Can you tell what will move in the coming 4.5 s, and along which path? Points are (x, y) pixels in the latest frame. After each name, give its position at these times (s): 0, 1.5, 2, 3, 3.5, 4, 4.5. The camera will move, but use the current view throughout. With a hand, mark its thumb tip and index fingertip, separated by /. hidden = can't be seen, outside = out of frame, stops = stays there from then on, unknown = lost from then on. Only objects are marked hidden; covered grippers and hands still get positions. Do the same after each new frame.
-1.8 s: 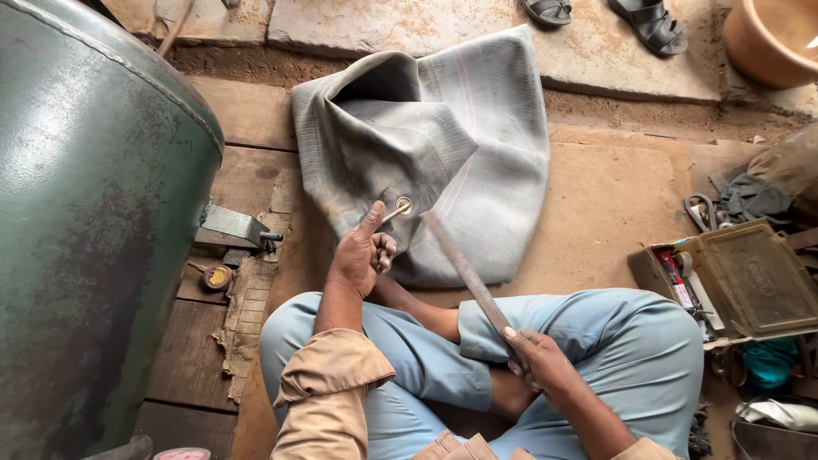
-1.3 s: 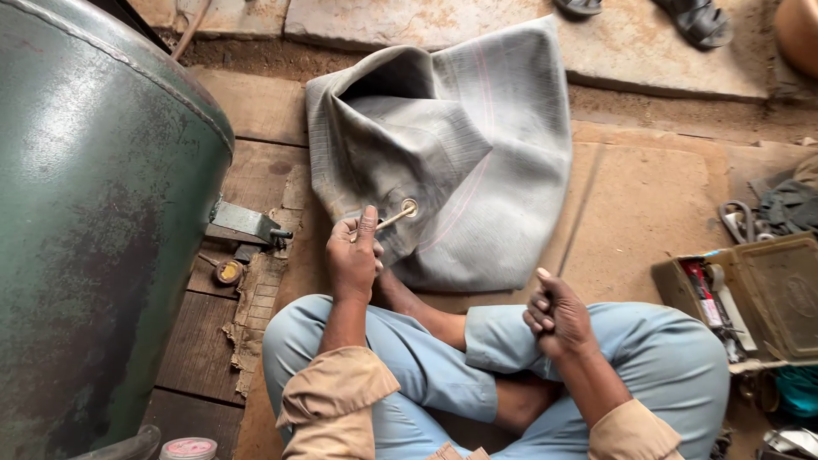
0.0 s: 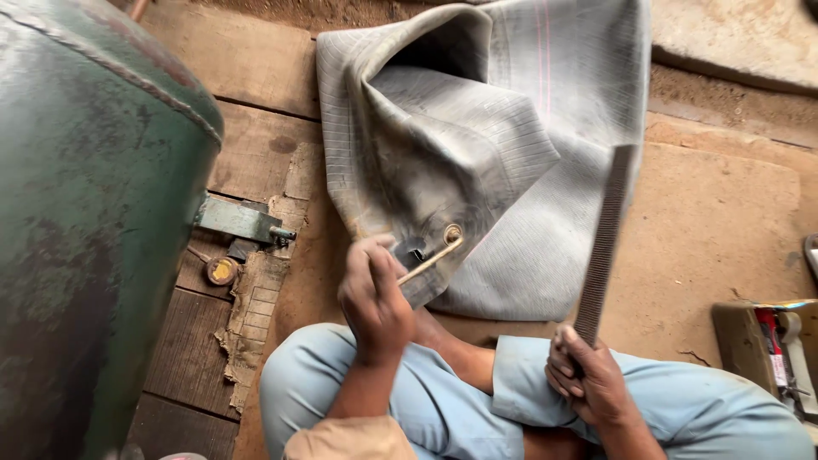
long flat metal file: (601, 262) (525, 337) (507, 337) (515, 342) (510, 341) (495, 313) (435, 250)
grey rubber inner tube with brass valve stem: (483, 147) (499, 176) (501, 191) (521, 195) (512, 200) (487, 187) (462, 179)
left hand: (376, 251)/(388, 242) (388, 250)/(396, 243) (387, 254)/(363, 251) (376, 277)/(436, 271) (391, 263)/(451, 255) (415, 256)/(424, 264) (416, 269)/(420, 284)
right hand: (572, 326)/(561, 344) (558, 406)/(556, 429) (545, 401)/(540, 418) (556, 407)/(545, 424) (550, 406)/(541, 422) (539, 394)/(530, 376) (481, 326)/(478, 294)

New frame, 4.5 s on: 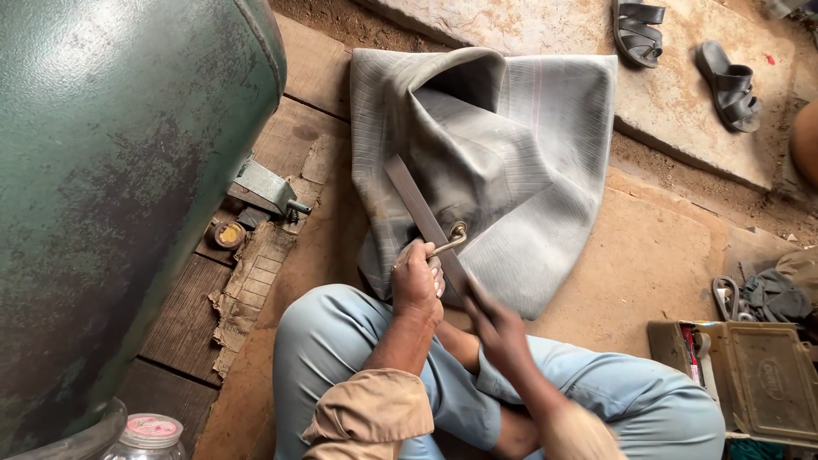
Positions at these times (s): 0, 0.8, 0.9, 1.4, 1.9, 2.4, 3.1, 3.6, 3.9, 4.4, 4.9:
long flat metal file: (437, 238) (481, 292) (483, 295) (476, 302) (442, 218) (417, 190) (432, 196) (423, 189) (458, 258) (434, 197) (450, 225)
left hand: (426, 244)/(428, 256) (412, 235)/(427, 237) (413, 234)/(426, 241) (421, 230)/(434, 247) (418, 239)/(429, 252) (420, 240)/(426, 256) (426, 239)/(432, 254) (423, 226)/(436, 246) (427, 238)/(433, 255) (437, 244)/(438, 255) (436, 240)/(444, 252)
right hand: (468, 305)/(468, 279) (520, 360)/(519, 382) (522, 358)/(519, 380) (518, 364)/(519, 388) (479, 280)/(481, 310) (456, 256)/(453, 279) (465, 253)/(463, 279) (457, 254)/(460, 279) (494, 323)/(496, 350) (472, 265)/(470, 287) (476, 285)/(474, 311)

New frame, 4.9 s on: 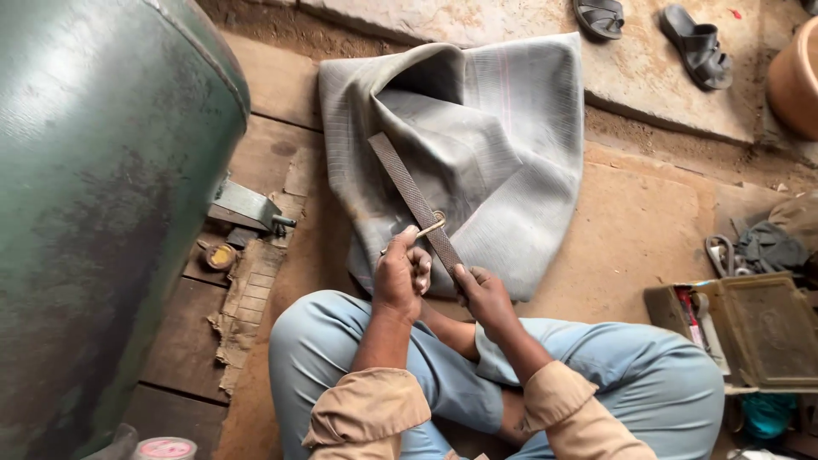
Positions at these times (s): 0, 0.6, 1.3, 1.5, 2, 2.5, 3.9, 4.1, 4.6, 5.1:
long flat metal file: (426, 215) (456, 258) (463, 249) (463, 284) (436, 194) (422, 181) (448, 212) (462, 284) (458, 248) (431, 174)
grey rubber inner tube with brass valve stem: (450, 162) (463, 157) (469, 156) (465, 155) (455, 158) (451, 159) (450, 158) (447, 150) (450, 153) (454, 148)
left hand: (408, 231)/(417, 241) (372, 236)/(370, 231) (417, 247)/(417, 241) (413, 246)/(414, 242) (412, 247)/(412, 243) (416, 248)/(415, 244) (415, 249)/(415, 246) (417, 248)/(415, 243) (418, 249)/(415, 246) (422, 254)/(418, 254)
right hand: (459, 270)/(460, 296) (493, 313)/(494, 336) (495, 310)/(496, 333) (497, 351)/(497, 375) (463, 260)/(464, 288) (452, 248)/(452, 276) (475, 273)/(477, 307) (491, 349)/(490, 377) (490, 314)/(491, 343) (456, 237)/(452, 263)

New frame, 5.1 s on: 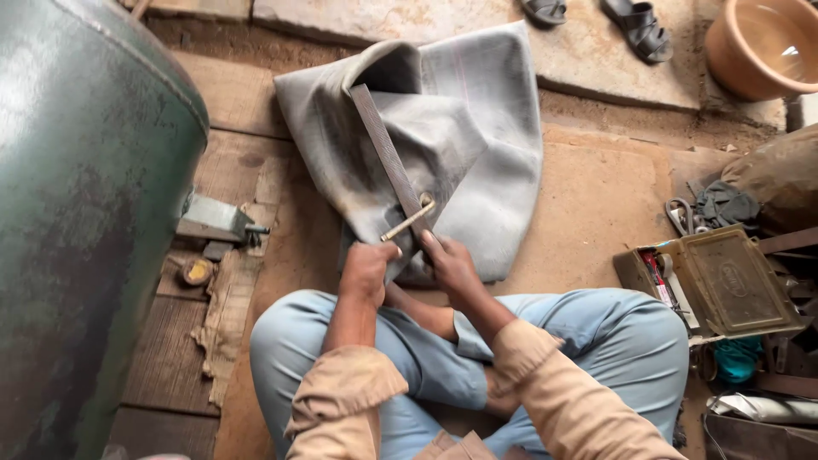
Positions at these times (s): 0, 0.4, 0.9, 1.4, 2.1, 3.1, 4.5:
long flat metal file: (397, 175) (423, 250) (453, 286) (427, 232) (445, 274) (401, 169) (412, 221)
right hand: (427, 234)/(426, 260) (453, 311)/(454, 337) (486, 336)/(487, 365) (464, 289)/(471, 316) (485, 335)/(490, 361) (431, 229)/(432, 256) (449, 278)/(454, 306)

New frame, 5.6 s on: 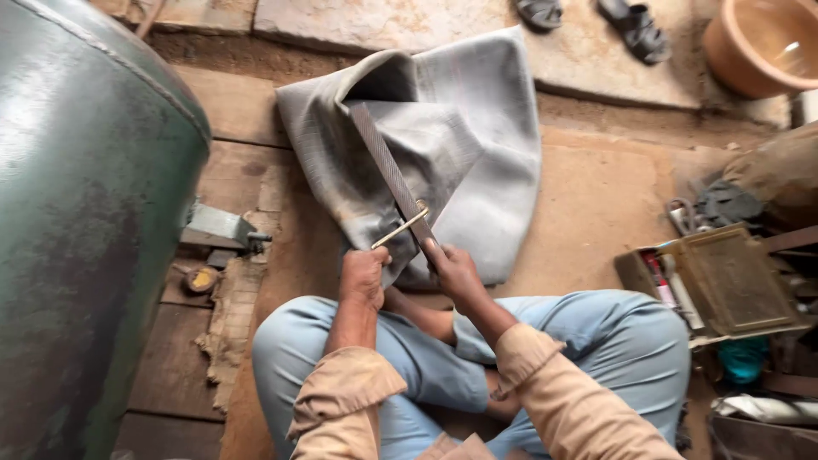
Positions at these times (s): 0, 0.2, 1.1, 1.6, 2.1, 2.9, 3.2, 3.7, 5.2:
long flat metal file: (400, 188) (429, 257) (401, 220) (411, 230) (431, 265) (394, 190) (445, 274) (414, 219) (440, 293)
right hand: (432, 252)/(435, 276) (463, 313)/(468, 344) (428, 275)/(428, 300) (441, 290)/(442, 318) (461, 323)/(463, 355) (428, 246)/(428, 273) (480, 330)/(481, 354) (449, 274)/(453, 302) (474, 340)/(474, 362)

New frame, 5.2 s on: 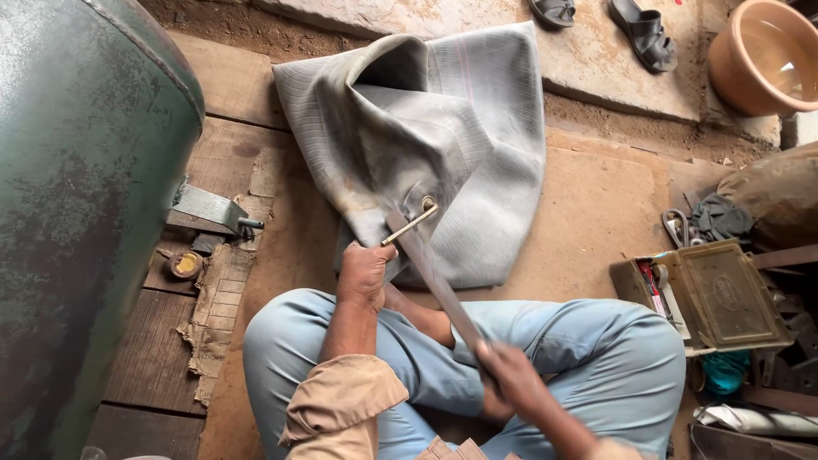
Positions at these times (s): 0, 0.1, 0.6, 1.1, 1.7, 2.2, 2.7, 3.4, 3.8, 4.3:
long flat metal file: (442, 291) (437, 289) (440, 272) (417, 206) (413, 194) (395, 194) (419, 249) (399, 224) (427, 212) (430, 227)
left hand: (397, 249)/(392, 237) (398, 249)/(394, 236) (401, 254)/(396, 240) (397, 254)/(394, 246) (401, 256)/(397, 247) (401, 257)/(399, 249) (401, 257)/(399, 252) (398, 253)/(391, 238) (390, 244)/(387, 230) (376, 214)/(382, 208)
right hand: (475, 342)/(473, 364) (473, 345)/(474, 371) (480, 334)/(481, 359) (449, 264)/(452, 292) (442, 251)/(444, 265) (430, 255)/(429, 284) (455, 312)/(456, 340) (435, 286)/(440, 317) (461, 269)/(462, 294) (468, 274)/(465, 302)

